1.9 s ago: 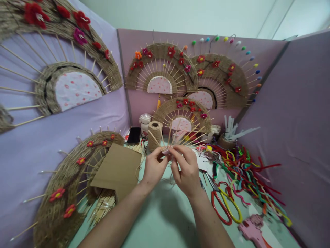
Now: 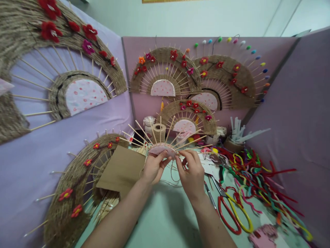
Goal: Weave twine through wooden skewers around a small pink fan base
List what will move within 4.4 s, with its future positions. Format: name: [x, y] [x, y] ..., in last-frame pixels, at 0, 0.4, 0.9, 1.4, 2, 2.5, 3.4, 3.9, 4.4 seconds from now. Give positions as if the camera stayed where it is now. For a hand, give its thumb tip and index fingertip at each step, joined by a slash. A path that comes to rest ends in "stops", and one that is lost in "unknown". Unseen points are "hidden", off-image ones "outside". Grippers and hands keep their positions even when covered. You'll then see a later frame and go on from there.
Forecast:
small pink fan base with wooden skewers: [162, 149] [162, 150] [166, 150] [166, 151] [168, 150] [167, 150] [172, 157] stops
pink hot glue gun: [264, 238] [264, 238] [264, 238] [264, 238] [272, 246] [303, 232] [214, 185] stops
loose strand of jute twine: [173, 172] [173, 173] [173, 173] [178, 178] [179, 174] [180, 175] [179, 180] stops
left hand: [168, 150]/[164, 147] [168, 150]/[167, 147] [172, 154]/[172, 151] [173, 155]/[170, 149] [172, 154]/[168, 150] [173, 154]/[169, 148] [182, 165]/[179, 156] [185, 168]/[181, 156] [185, 167]/[181, 156]
right hand: [178, 157]/[177, 152] [178, 158]/[175, 156] [168, 170]/[166, 159] [208, 211]/[204, 203] outside [308, 243]/[288, 228] [205, 191]/[197, 185] [204, 189]/[197, 185] [204, 190]/[199, 189]

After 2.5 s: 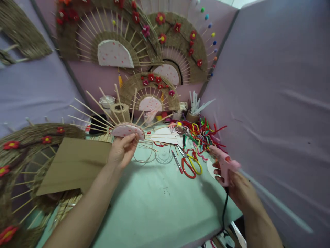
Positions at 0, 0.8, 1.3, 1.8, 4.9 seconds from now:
small pink fan base with wooden skewers: [128, 132] [133, 137] stops
pink hot glue gun: [225, 163] [172, 151] [172, 152] [172, 152] hidden
left hand: [136, 134]/[131, 128] [145, 142]/[141, 134] [147, 144]/[143, 134] [147, 144]/[143, 134] [139, 138]/[137, 132]
right hand: [227, 169]/[219, 164] [166, 159]/[161, 156] [165, 158]/[161, 156] [166, 158]/[163, 159] unknown

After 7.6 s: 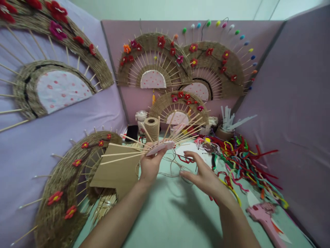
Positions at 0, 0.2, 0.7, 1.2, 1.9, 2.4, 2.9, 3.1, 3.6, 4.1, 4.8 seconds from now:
small pink fan base with wooden skewers: [160, 147] [160, 149] [162, 149] [161, 147] [160, 146] [160, 145] [159, 144] [157, 143] [151, 140] [151, 140] [147, 139]
loose strand of jute twine: [173, 167] [169, 170] [175, 167] [175, 166] [174, 167] [174, 167] [173, 169] [171, 168] [169, 168] [167, 169] [163, 166]
left hand: [166, 147]/[162, 142] [168, 148]/[165, 143] [169, 148]/[165, 144] [168, 147]/[163, 142] [165, 146]/[162, 141] [165, 146]/[160, 139] [163, 145]/[159, 140] [160, 144]/[156, 140] [152, 140]/[150, 137] [150, 139]/[151, 138] [150, 141]/[146, 137]
right hand: [181, 171]/[183, 156] [169, 159]/[174, 157] [181, 140]/[181, 144] [179, 140]/[178, 143] [177, 141]/[176, 145] [176, 141]/[176, 147] [174, 142]/[175, 150] [173, 142]/[173, 149] [168, 148]/[167, 152] [178, 161]/[171, 164] [174, 147]/[174, 146]

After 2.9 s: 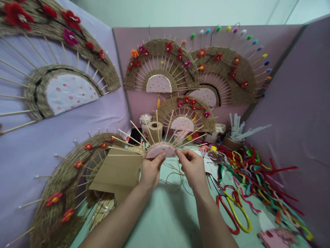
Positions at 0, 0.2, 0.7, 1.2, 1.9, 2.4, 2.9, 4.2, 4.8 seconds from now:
small pink fan base with wooden skewers: [161, 151] [159, 150] [154, 145] [153, 146] [150, 144] [178, 147] [185, 154] [181, 156] [183, 158]
loose strand of jute twine: [175, 178] [173, 177] [171, 178] [168, 178] [164, 175] [186, 186] [152, 182] [148, 183] [149, 183]
left hand: [166, 152]/[162, 147] [163, 151]/[158, 145] [154, 146]/[153, 143] [153, 145]/[154, 143] [152, 146]/[148, 142] [177, 147]/[177, 146] [187, 152]/[190, 153] [193, 157]/[192, 153] unknown
right hand: [177, 150]/[178, 158] [176, 150]/[176, 157] [171, 156]/[169, 159] [181, 171]/[173, 174] [177, 154]/[177, 153] [185, 154]/[187, 145] [192, 161]/[196, 153] [189, 174]/[194, 157] [186, 171]/[188, 157]

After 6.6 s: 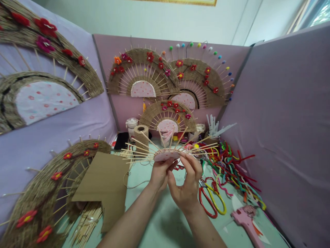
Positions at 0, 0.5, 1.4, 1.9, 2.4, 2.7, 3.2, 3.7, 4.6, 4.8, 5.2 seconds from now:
small pink fan base with wooden skewers: [167, 155] [165, 153] [160, 150] [157, 148] [155, 147] [161, 153] [164, 157] stops
pink hot glue gun: [244, 218] [244, 218] [244, 218] [248, 220] [247, 203] [214, 191] [207, 190] [208, 191] [211, 190] stops
loose strand of jute twine: [138, 184] [138, 184] [167, 179] [168, 177] [164, 180] [164, 181] [135, 183] stops
left hand: [174, 158]/[172, 154] [169, 156]/[167, 153] [164, 152]/[163, 149] [161, 148]/[161, 144] [161, 149]/[159, 147] [167, 156]/[166, 152] [170, 162]/[167, 158] stops
right hand: [172, 171]/[182, 156] [176, 167]/[182, 158] [204, 194]/[203, 192] [244, 226]/[253, 226] [245, 211]/[237, 205] [204, 194]/[199, 188] [196, 196]/[194, 186] [197, 197]/[193, 194] [199, 197]/[196, 188] [200, 196]/[195, 192] [199, 195]/[195, 191]

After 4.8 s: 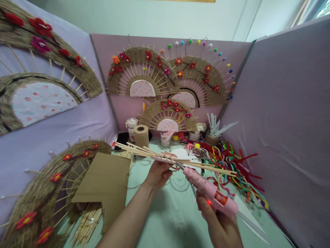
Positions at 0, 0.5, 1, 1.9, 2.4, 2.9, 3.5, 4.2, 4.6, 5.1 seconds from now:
small pink fan base with wooden skewers: [165, 158] [165, 158] [165, 158] [165, 157] [164, 154] [161, 148] [165, 152] stops
pink hot glue gun: [212, 192] [213, 192] [213, 191] [214, 191] [216, 188] [248, 222] [251, 228] stops
loose strand of jute twine: [135, 185] [135, 184] [136, 184] [137, 184] [170, 179] [167, 178] [172, 178] stops
left hand: [172, 163]/[170, 158] [171, 163]/[168, 158] [171, 163]/[170, 158] [170, 163]/[169, 156] [169, 159]/[167, 154] [165, 151]/[163, 151] [173, 155]/[167, 147] stops
right hand: [200, 197]/[196, 193] [200, 197]/[196, 192] [202, 195]/[198, 196] [201, 196]/[196, 194] [207, 194]/[201, 176] [250, 231]/[256, 235] [178, 164]/[182, 162] [189, 166]/[187, 163] [185, 165]/[184, 166] [183, 164]/[181, 166]

